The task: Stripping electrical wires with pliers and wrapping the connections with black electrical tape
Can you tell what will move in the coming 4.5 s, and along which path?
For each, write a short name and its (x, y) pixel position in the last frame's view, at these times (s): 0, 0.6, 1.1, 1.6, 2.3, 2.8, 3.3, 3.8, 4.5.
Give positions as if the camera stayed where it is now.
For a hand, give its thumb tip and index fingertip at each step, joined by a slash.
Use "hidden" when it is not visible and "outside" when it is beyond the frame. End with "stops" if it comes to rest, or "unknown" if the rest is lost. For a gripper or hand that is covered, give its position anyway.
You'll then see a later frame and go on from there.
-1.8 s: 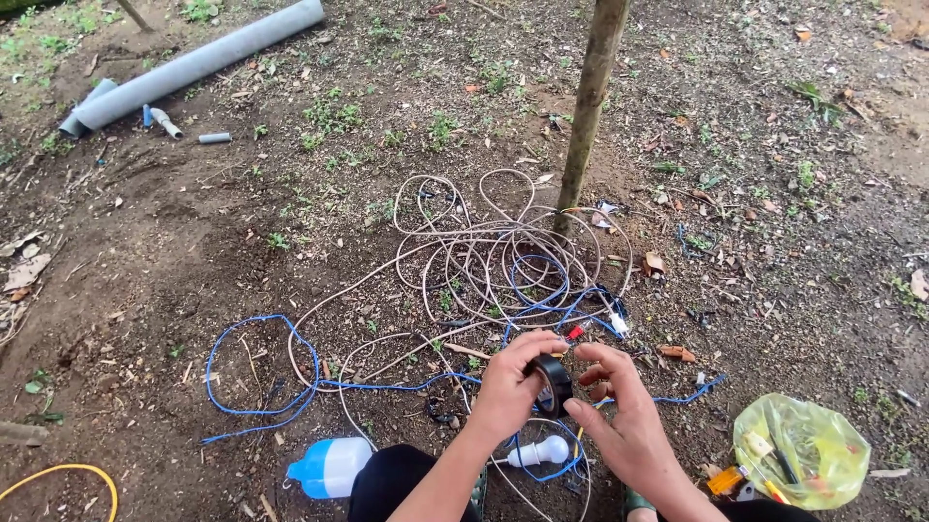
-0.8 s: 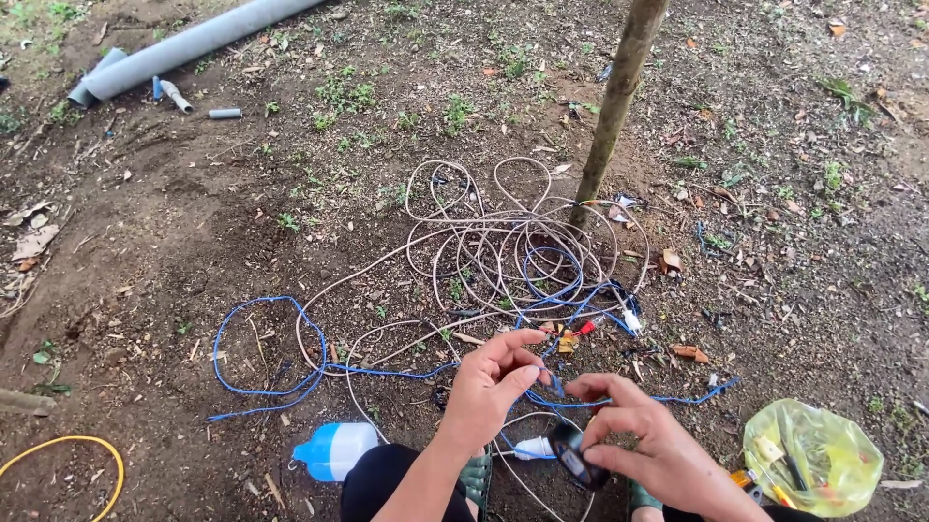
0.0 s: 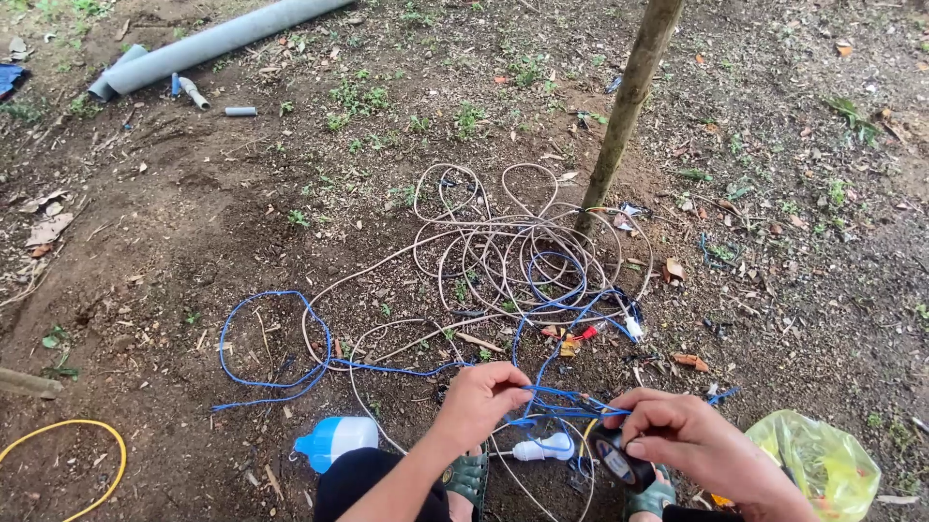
black electrical tape roll: (620, 458) (580, 424) (597, 424) (595, 439) (612, 422) (637, 415) (683, 385) (631, 416) (624, 417)
blue electrical wire: (566, 396) (554, 355) (576, 386) (578, 381) (586, 377) (601, 389) (579, 319) (608, 384) (603, 383)
left hand: (527, 399)/(532, 392) (499, 334)/(500, 329) (554, 398)/(563, 389) (558, 383)/(562, 373) (567, 380)/(571, 377) (575, 403)/(582, 394) (494, 312)/(499, 305) (584, 389)/(593, 385) (576, 385)/(583, 371)
right hand: (630, 452)/(632, 456) (595, 417)/(591, 417) (610, 420)/(609, 422) (611, 437)/(607, 436) (621, 426)/(618, 421) (648, 410)/(646, 405) (698, 386)/(699, 382) (638, 418)/(634, 411) (625, 413)/(622, 406)

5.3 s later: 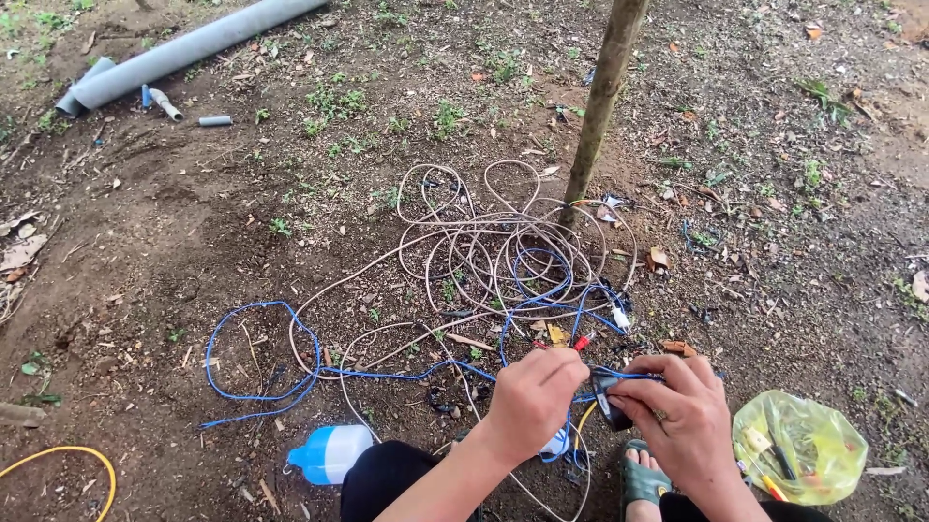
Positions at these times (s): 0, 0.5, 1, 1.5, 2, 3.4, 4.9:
black electrical tape roll: (613, 405) (597, 414) (602, 423) (604, 426) (603, 438) (580, 434) (576, 437)
blue electrical wire: (598, 373) (590, 380) (588, 390) (589, 396) (590, 408) (598, 410) (586, 418)
left hand: (581, 377)/(588, 367) (577, 393)/(589, 349) (576, 407)/(585, 338) (579, 409)/(589, 339) (578, 424)/(595, 348) (573, 407)/(584, 401) (573, 410)/(585, 405)
right hand: (616, 404)/(611, 391) (598, 406)/(595, 396) (601, 406)/(596, 396) (600, 407)/(598, 396) (605, 419)/(605, 385) (610, 414)/(597, 415) (599, 434)/(590, 418)

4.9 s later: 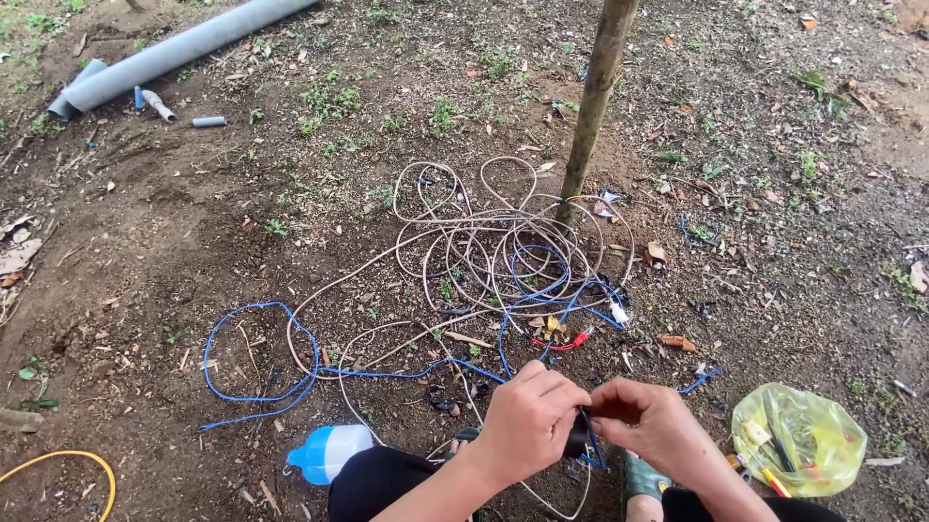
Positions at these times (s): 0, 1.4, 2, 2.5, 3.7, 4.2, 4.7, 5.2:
black electrical tape roll: (576, 434) hidden (592, 359) (582, 369) (588, 445) (584, 460) (591, 445) (603, 435)
blue electrical wire: (586, 415) (579, 413) (570, 402) (570, 403) (574, 391) (564, 409) (568, 399) (571, 398)
left hand: (572, 407)/(585, 402) (576, 416)/(578, 407) (564, 398)/(563, 392) (567, 401)/(574, 397) (551, 420)/(572, 381) (560, 427)/(554, 408) (560, 413)/(556, 399) (564, 424)/(560, 370)
right hand: (600, 431)/(590, 414) (587, 390)/(576, 420) (591, 388)/(586, 372) (577, 410)/(576, 391) (594, 436)/(586, 417) (585, 444)/(604, 438) (590, 435)/(599, 422) (601, 427)/(616, 423)

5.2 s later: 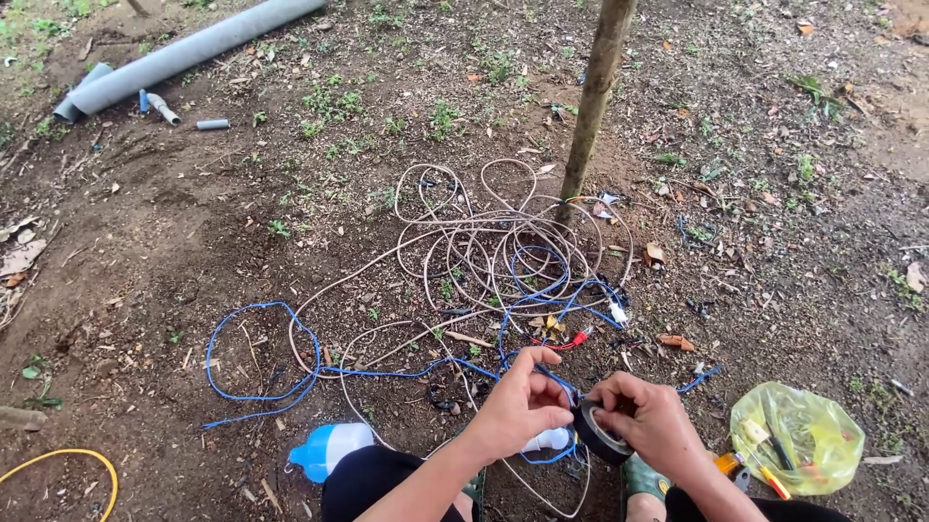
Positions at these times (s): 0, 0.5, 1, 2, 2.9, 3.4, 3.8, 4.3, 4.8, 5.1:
black electrical tape roll: (602, 431) (602, 433) (609, 419) (543, 411) (521, 364) (525, 332) (539, 335) (527, 341) stops
blue electrical wire: (570, 393) (572, 394) (559, 391) (536, 391) (508, 366) (513, 330) (519, 330) (510, 336) (504, 343) (506, 347)
red-handled pliers: (740, 480) (740, 480) (740, 480) (740, 480) (740, 480) (743, 497) (752, 489) (847, 475) (611, 441) (563, 444)
left hand: (563, 419)/(559, 366) (562, 418)/(565, 380) (548, 412)/(551, 384) (525, 396)/(550, 401) (499, 366)/(515, 354) (511, 335)/(521, 326) (519, 337)/(528, 329) (514, 339)/(524, 325) (508, 350)/(521, 335) (512, 359)/(527, 348)
right hand: (600, 422)/(614, 418) (602, 426)/(615, 421) (610, 411)/(613, 408) (549, 432)/(561, 415) (772, 454)/(774, 452) (697, 515)/outside (702, 518)/outside outside (592, 506)/(545, 442) (561, 510)/(505, 452)

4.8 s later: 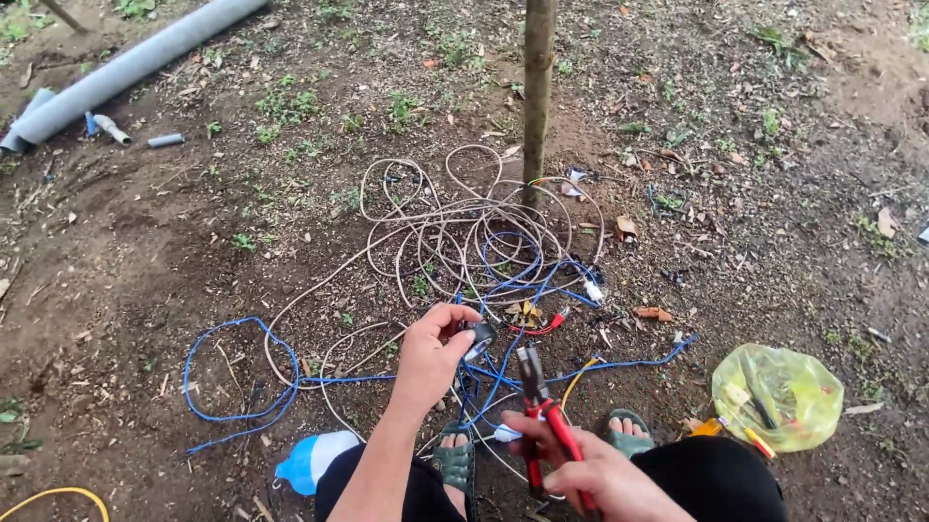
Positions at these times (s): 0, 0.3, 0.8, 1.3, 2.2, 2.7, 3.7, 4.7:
black electrical tape roll: (478, 339) (480, 335) (485, 341) (506, 361) (508, 360) (496, 374) (471, 343) (521, 380)
blue electrical wire: (463, 334) (463, 338) (473, 342) (482, 353) (479, 371) (463, 365) (443, 329) (499, 367)
red-handled pliers: (546, 421) (504, 428) (503, 421) (505, 417) (502, 424) (498, 429) (490, 440) hidden
left hand: (468, 340)/(479, 324) (470, 349)/(484, 335) (478, 355)/(490, 338) (481, 371)/(496, 347) (479, 398)/(498, 358) (460, 395)/(475, 354) (446, 331)/(444, 293) (495, 389)/(514, 354)
right hand: (557, 483)/(512, 426) (527, 491)/(472, 441) (531, 495)/(475, 445) (532, 500)/(487, 450) (527, 497)/(489, 459) (512, 484)/(511, 474) (519, 517)/(472, 454) (568, 378)/(552, 363)

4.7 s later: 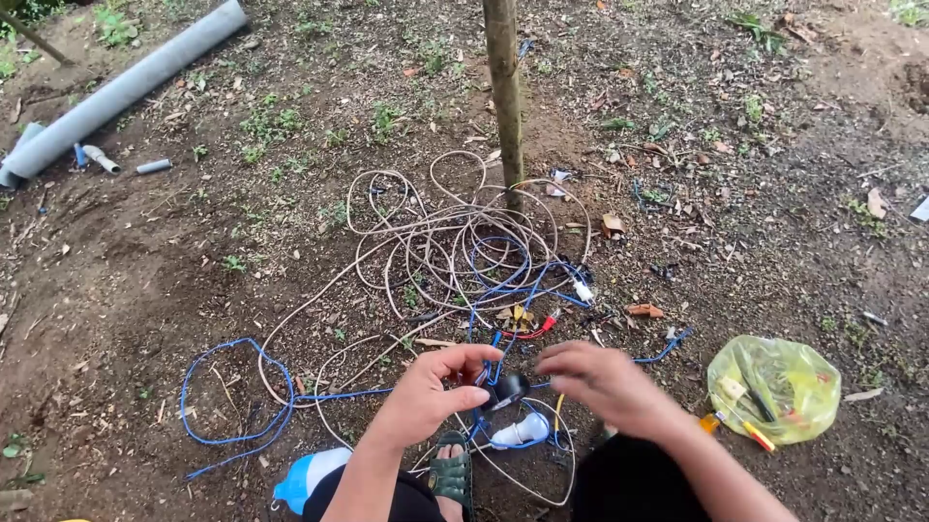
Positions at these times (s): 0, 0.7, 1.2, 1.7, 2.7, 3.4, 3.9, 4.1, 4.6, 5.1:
black electrical tape roll: (508, 390) (481, 397) (486, 393) (487, 390) hidden hidden (748, 442) (722, 417) stops
blue electrical wire: (485, 377) (460, 374) (472, 382) (483, 381) (511, 386) (477, 365) (452, 344) (457, 355) (475, 390) (487, 397)
left hand: (481, 400)/(500, 363) (457, 384)/(474, 371) (468, 388)/(487, 382) (478, 386)/(492, 375) (505, 388)/(512, 382) (474, 369)/(478, 357) (451, 350)/(457, 337) (466, 362)/(471, 347) (476, 415)/(442, 332) (475, 419)/(462, 340)
right hand: (558, 384)/(542, 370) (506, 402)/(500, 396) (507, 395)/(496, 380) (511, 394)/(504, 390) (529, 387)/(531, 384) (730, 312)/(749, 287) (758, 426)/(766, 429) (722, 374)/(731, 362) (490, 385)/(489, 398) (496, 393)/(501, 403)

